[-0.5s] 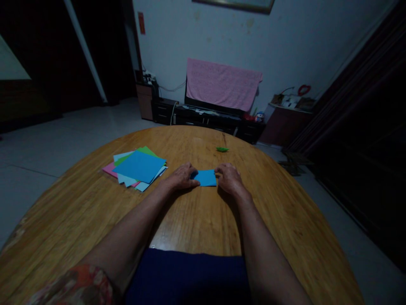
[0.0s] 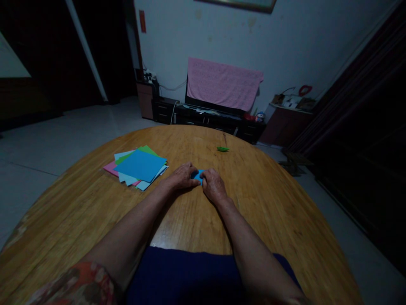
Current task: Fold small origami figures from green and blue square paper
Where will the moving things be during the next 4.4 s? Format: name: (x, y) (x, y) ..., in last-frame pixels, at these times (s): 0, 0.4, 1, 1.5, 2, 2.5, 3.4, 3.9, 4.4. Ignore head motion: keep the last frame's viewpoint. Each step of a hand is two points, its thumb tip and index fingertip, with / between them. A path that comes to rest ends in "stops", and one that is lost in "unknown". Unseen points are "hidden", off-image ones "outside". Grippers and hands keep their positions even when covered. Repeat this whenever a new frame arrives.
folded blue paper: (200, 177) (201, 178) (198, 177) (196, 177) (197, 176) (200, 177) (203, 177) (206, 168) (201, 172)
left hand: (198, 182)/(197, 175) (201, 183)/(198, 176) (191, 181)/(193, 170) (186, 181)/(189, 170) (189, 175)/(187, 171) (189, 176)/(189, 170) (192, 163)/(194, 164) (191, 160)/(184, 154) (196, 166)/(195, 155)
right hand: (205, 179)/(201, 177) (208, 180)/(202, 176) (208, 180)/(202, 175) (209, 180)/(202, 175) (210, 179)/(205, 172) (208, 179)/(211, 173) (211, 172)/(209, 166) (216, 165)/(214, 163) (207, 168)/(206, 166)

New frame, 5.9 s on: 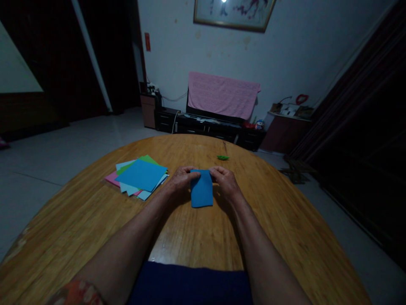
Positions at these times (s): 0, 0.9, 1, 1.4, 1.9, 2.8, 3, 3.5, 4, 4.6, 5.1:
left hand: (202, 175)/(197, 176) (198, 179)/(198, 170) (197, 179)/(199, 172) (196, 184)/(200, 185) (196, 184)/(197, 188) (193, 195)/(197, 186) (191, 198)/(196, 191) (190, 204)/(195, 196) (189, 205)/(196, 191) (197, 184)/(194, 181) (195, 191)/(199, 191)

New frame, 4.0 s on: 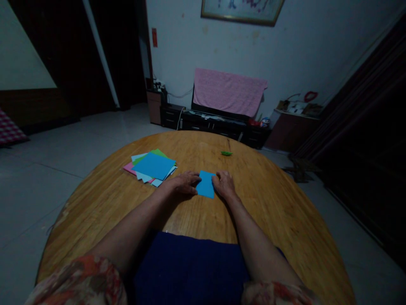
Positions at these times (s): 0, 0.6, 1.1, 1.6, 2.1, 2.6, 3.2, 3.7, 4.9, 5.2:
folded blue paper: (206, 185) (206, 185) (206, 185) (206, 185) (206, 182) (206, 178) (209, 175) (208, 178) (206, 171) (207, 168)
left hand: (195, 193)/(201, 182) (203, 176)/(200, 173) (200, 182)/(204, 182) (200, 182)/(204, 182) (194, 184)/(204, 183) (201, 181)/(204, 183) (201, 176)/(201, 165) (201, 177)/(202, 172) (201, 169)/(201, 171) (203, 168)/(203, 169)
right hand: (215, 177)/(215, 175) (211, 179)/(214, 175) (211, 186)/(209, 180) (213, 197)/(209, 190) (212, 188)/(211, 190) (212, 185)/(210, 183) (215, 177)/(213, 180) (213, 178)/(215, 175) (214, 169)/(213, 169) (213, 168)/(217, 159)

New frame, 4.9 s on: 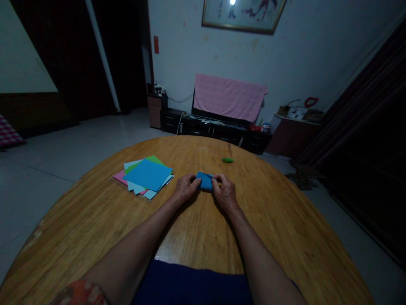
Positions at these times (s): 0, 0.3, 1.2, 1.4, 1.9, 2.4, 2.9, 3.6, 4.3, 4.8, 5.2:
folded blue paper: (206, 181) (206, 178) (211, 177) (210, 176) (202, 173) (206, 179) (206, 180) (206, 181) stops
left hand: (200, 179)/(200, 181) (202, 178)/(202, 179) (200, 177)/(201, 174) (208, 180)/(209, 177) (203, 177)/(205, 176) (200, 180)/(202, 181) (200, 179)/(202, 181) (201, 179)/(201, 182) (202, 179)/(201, 182) (202, 179)/(200, 183) (201, 181)/(199, 185)
right hand: (214, 180)/(213, 179) (213, 178)/(217, 168) (216, 174)/(215, 175) (214, 176)/(212, 174) (206, 185)/(200, 175) (214, 176)/(210, 176) (213, 176)/(211, 174) (213, 175)/(211, 175) (213, 176)/(210, 176) stops

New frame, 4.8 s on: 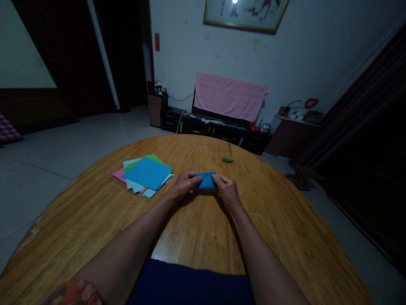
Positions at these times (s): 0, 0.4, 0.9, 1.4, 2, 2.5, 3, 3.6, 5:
folded blue paper: (206, 180) (206, 183) (205, 189) (204, 190) (199, 183) (202, 180) (201, 179) (200, 178) (200, 188)
left hand: (202, 179)/(200, 182) (202, 180)/(199, 184) (201, 185)/(196, 188) (203, 183)/(205, 183) (200, 178)/(198, 179) (203, 175)/(200, 176) (199, 174)/(198, 174) (199, 174)/(198, 174) (201, 180)/(197, 181)
right hand: (213, 176)/(210, 177) (212, 177)/(211, 178) (213, 181)/(213, 186) (209, 182)/(208, 185) (208, 179)/(208, 176) stops

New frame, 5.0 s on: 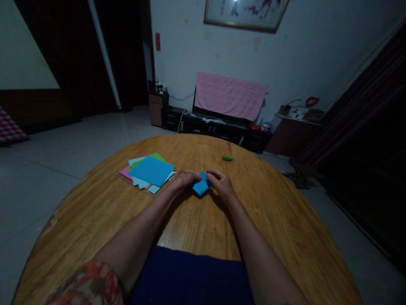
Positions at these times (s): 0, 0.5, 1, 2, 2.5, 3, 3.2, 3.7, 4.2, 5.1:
folded blue paper: (201, 184) (205, 179) (207, 175) (205, 181) (204, 182) (204, 180) (205, 179) (207, 178) stops
right hand: (207, 175)/(206, 172) (213, 170)/(212, 172) (217, 169)/(216, 170) (210, 173)/(207, 174) (207, 174)/(205, 175) (211, 173)/(208, 171) (212, 172)/(210, 172) (214, 171)/(211, 172) stops

